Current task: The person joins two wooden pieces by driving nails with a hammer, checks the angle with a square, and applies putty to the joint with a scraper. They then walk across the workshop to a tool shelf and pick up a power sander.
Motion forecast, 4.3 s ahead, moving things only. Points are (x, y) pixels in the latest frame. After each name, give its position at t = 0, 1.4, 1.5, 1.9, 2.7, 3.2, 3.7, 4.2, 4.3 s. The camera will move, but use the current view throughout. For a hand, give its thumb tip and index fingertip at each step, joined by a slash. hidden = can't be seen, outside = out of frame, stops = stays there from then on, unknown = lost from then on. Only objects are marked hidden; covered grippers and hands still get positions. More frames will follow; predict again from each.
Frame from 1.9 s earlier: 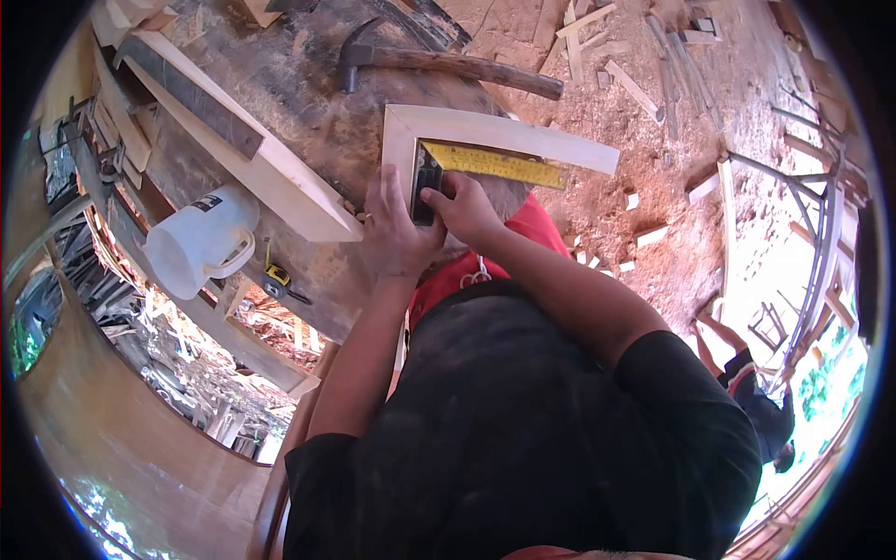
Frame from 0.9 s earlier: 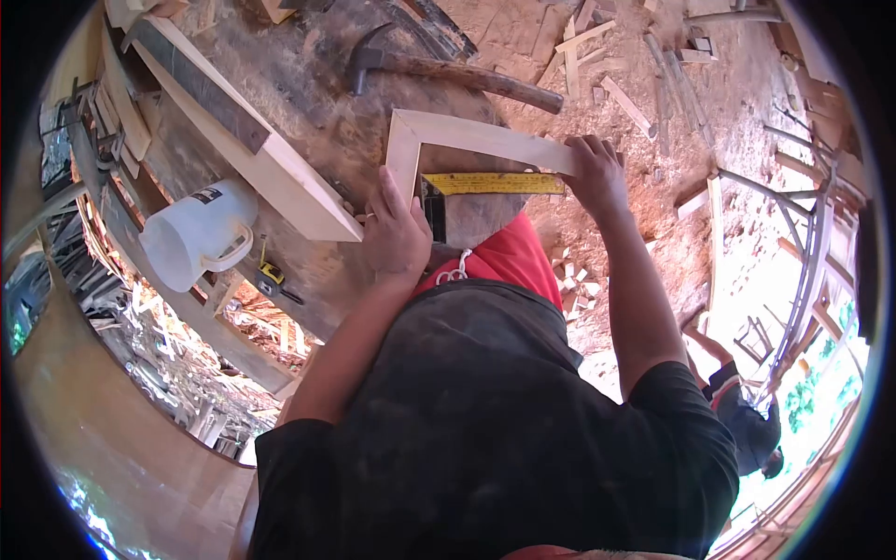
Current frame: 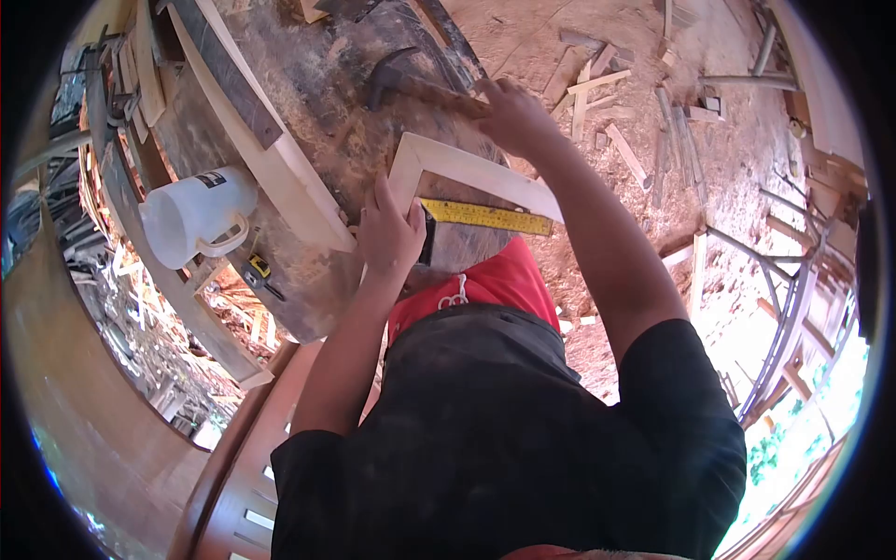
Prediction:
L-shaped wooden frame piece: (403, 179) (402, 179) (401, 178) (402, 182) (400, 185) (402, 149) stops
claw hammer with wooden handle: (441, 97) (496, 77) (505, 74) (520, 51) (486, 134) (540, 41) (527, 46) (500, 116) (504, 119)
left hand: (413, 203)/(380, 171) (410, 198)/(386, 174) (410, 198)/(387, 173) (410, 205)/(385, 179) (408, 208)/(383, 183) (410, 173)/(386, 147) (408, 178)/(386, 148) stops
right hand: (479, 121)/(485, 85) (519, 110)/(521, 97) (515, 119)/(518, 104) (520, 90)/(532, 82) (521, 160)/(518, 139) (535, 80)/(547, 69) (518, 85)/(529, 75) (522, 130)/(520, 115) (521, 131)/(517, 114)

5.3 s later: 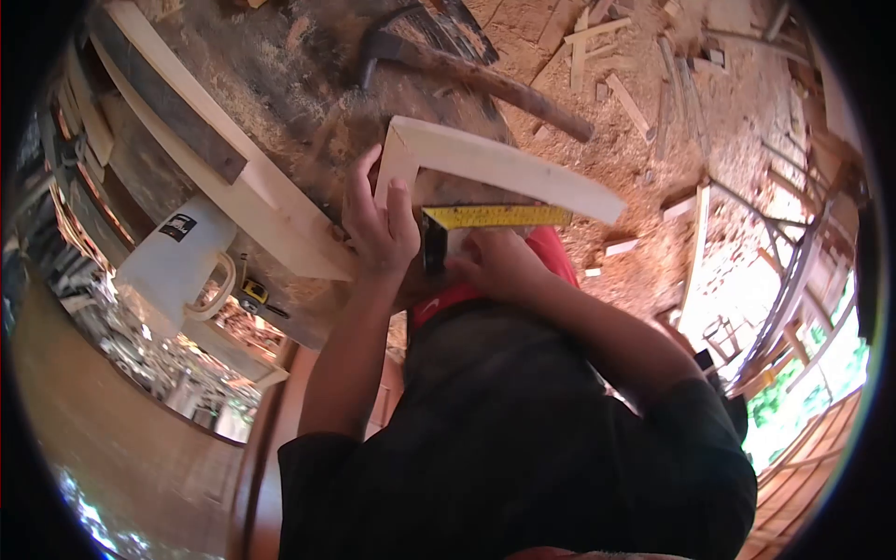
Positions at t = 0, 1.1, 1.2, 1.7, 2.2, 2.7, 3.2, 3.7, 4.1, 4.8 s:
L-shaped wooden frame piece: (396, 165) (397, 196) (398, 189) (400, 187) (399, 185) (397, 186) (397, 185) (393, 194) (401, 284) (159, 296)
try square with yellow blade: (479, 217) (478, 192) (480, 191) (486, 184) (482, 188) (484, 188) (484, 188) (459, 226) stops
left hand: (394, 180)/(376, 148) (404, 227)/(372, 191) (404, 225)/(372, 190) (409, 227)/(373, 190) (416, 225)/(373, 187) (417, 223)/(375, 187) (419, 223)/(375, 186) (404, 224)/(377, 209) (418, 326)/(367, 302) (284, 372)/(255, 429)
right hand: (452, 260)/(472, 251) (419, 221)/(431, 222) (420, 221)/(433, 221) (424, 214)/(437, 211) (423, 218)/(436, 215) (424, 216)/(438, 211) (424, 215)/(437, 213) (486, 233)/(503, 195) (522, 266)/(516, 205) (397, 251)/(435, 149)

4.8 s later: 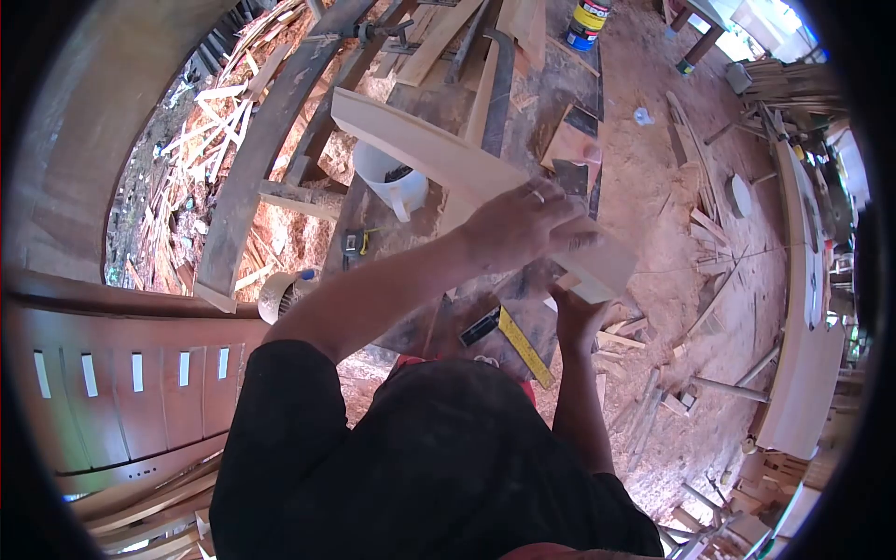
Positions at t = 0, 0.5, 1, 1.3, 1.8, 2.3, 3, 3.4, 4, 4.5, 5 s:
L-shaped wooden frame piece: (483, 179) (484, 195) (480, 202) (475, 196) (484, 203) (488, 195) (497, 180) (517, 204) (517, 204) (517, 204) (503, 210)
metal nail: hidden hidden hidden hidden hidden hidden (368, 217) (462, 311) (534, 350) hidden hidden
left hand: (547, 251)/(597, 237) (402, 183)/(408, 170) (415, 173)/(419, 174) (414, 162)/(412, 157) (418, 166)/(419, 161) (381, 188)/(380, 192) (347, 209)/(378, 204) (453, 310)/(476, 312) (515, 341)/(526, 334) (545, 200)/(532, 207) (501, 152)/(491, 152)
right hand: (552, 284)/(594, 266) (547, 287)/(575, 272) (548, 287)/(576, 275) (553, 290)/(577, 275) (554, 286)/(578, 273) (552, 284)/(579, 270) (561, 306)/(613, 286) (499, 347)/(514, 325) (535, 365)/(536, 360) (601, 323)/(626, 297) (566, 300)/(592, 271)

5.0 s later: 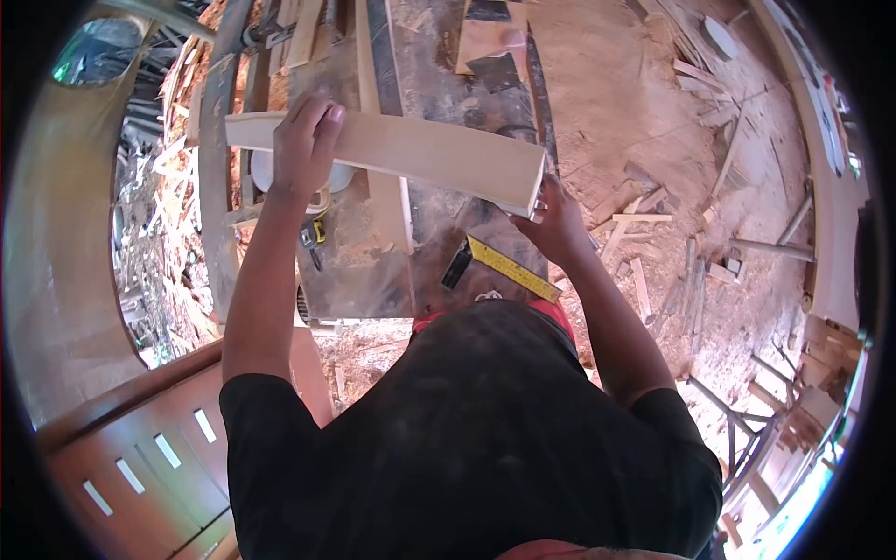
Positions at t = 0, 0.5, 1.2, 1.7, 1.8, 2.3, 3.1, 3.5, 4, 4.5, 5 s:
L-shaped wooden frame piece: (406, 148) (383, 139) (374, 145) (389, 132) (384, 139) (326, 157) (286, 173) (297, 180) (321, 189) (334, 197) (330, 184)
claw hammer with wooden handle: hidden hidden (531, 171) (590, 171) (628, 156) (689, 216) (575, 154) (450, 97) (429, 123) (367, 104) (366, 96)
metal nail: hidden hidden hidden (399, 98) (404, 102) (417, 121) (327, 75) hidden hidden hidden hidden
left hand: (338, 107)/(334, 111) (280, 117)/(281, 123) (300, 121)/(303, 118) (404, 106)/(413, 91) (409, 112)/(418, 97) (427, 123)/(435, 113) (339, 92)/(355, 83) (263, 136)/(258, 138) (301, 173)/(298, 167) (344, 144)/(352, 144) (346, 144)/(358, 141)
right hand: (517, 215)/(537, 171) (488, 184)/(498, 146) (543, 203)/(549, 179) (578, 205)/(592, 197) (605, 198)/(622, 191) (596, 289)/(628, 261) (488, 254)/(559, 166) (373, 181)/(413, 160) (375, 184)/(411, 152) (400, 161)/(412, 134) (393, 154)/(409, 130)

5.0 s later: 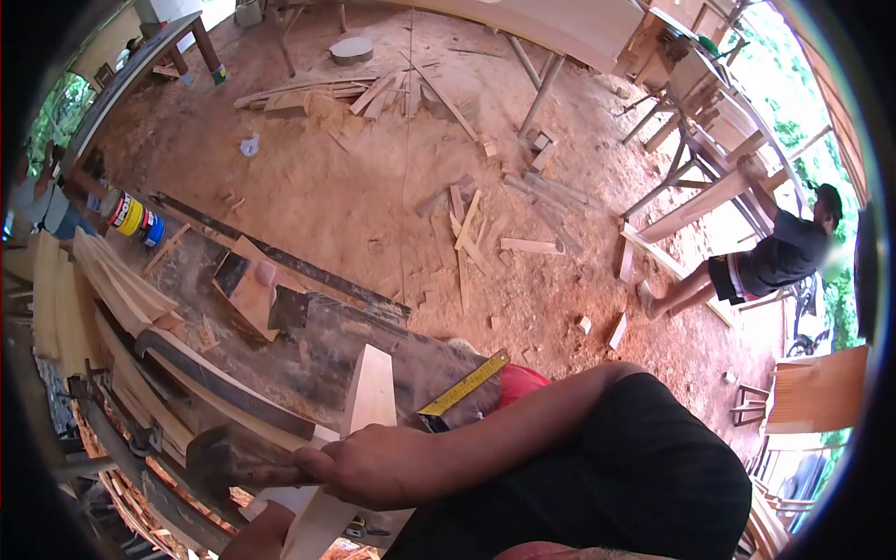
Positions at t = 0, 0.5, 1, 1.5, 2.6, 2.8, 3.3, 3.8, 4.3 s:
L-shaped wooden frame piece: (325, 511) (322, 512) (324, 513) (334, 508) (312, 529) (312, 529) (312, 529) (312, 529) (305, 532)
claw hammer with wooden handle: (273, 469) (276, 468) (279, 459) (298, 483) (461, 405) (472, 443) (460, 540) (421, 532) (407, 519)
metal nail: hidden hidden hidden (273, 504) (332, 457) (334, 451) (330, 455) (333, 455) (330, 445)
left hand: (289, 465)/(290, 452) (303, 503)/(302, 482) (276, 519)/(273, 518) (296, 516)/(289, 503) (337, 466)/(331, 460) (338, 463)/(332, 453) (335, 464)/(324, 455) (337, 461)/(327, 454) (355, 453)/(286, 442)
right hand: (333, 484)/(318, 461) (333, 483)/(312, 452) (334, 492)/(309, 449) (325, 499)/(258, 470) (487, 448)/(454, 373) (502, 479)/(461, 412) (480, 536)/(433, 540) (455, 516)/(380, 549) (451, 509)/(381, 529)

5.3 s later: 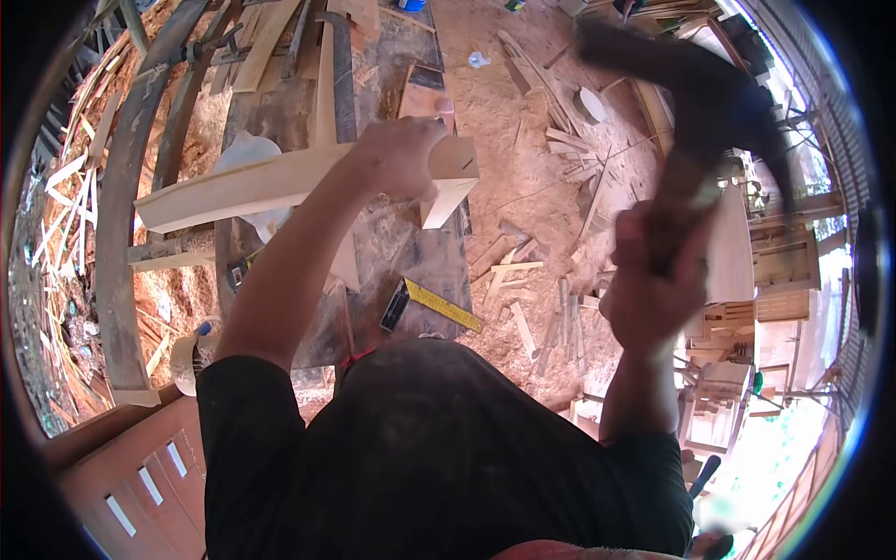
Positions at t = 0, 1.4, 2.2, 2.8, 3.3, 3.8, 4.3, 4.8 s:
claw hammer with wooden handle: (683, 189) (539, 193) (525, 198) (623, 164) (709, 172) (611, 181) (693, 196) (727, 238)
right hand: (613, 216)/(656, 159) (542, 249)/(557, 204) (539, 239)/(539, 207) (595, 212)/(631, 159) (650, 199)/(694, 164) (572, 219)/(611, 180) (617, 223)/(679, 193) (638, 233)/(687, 199)

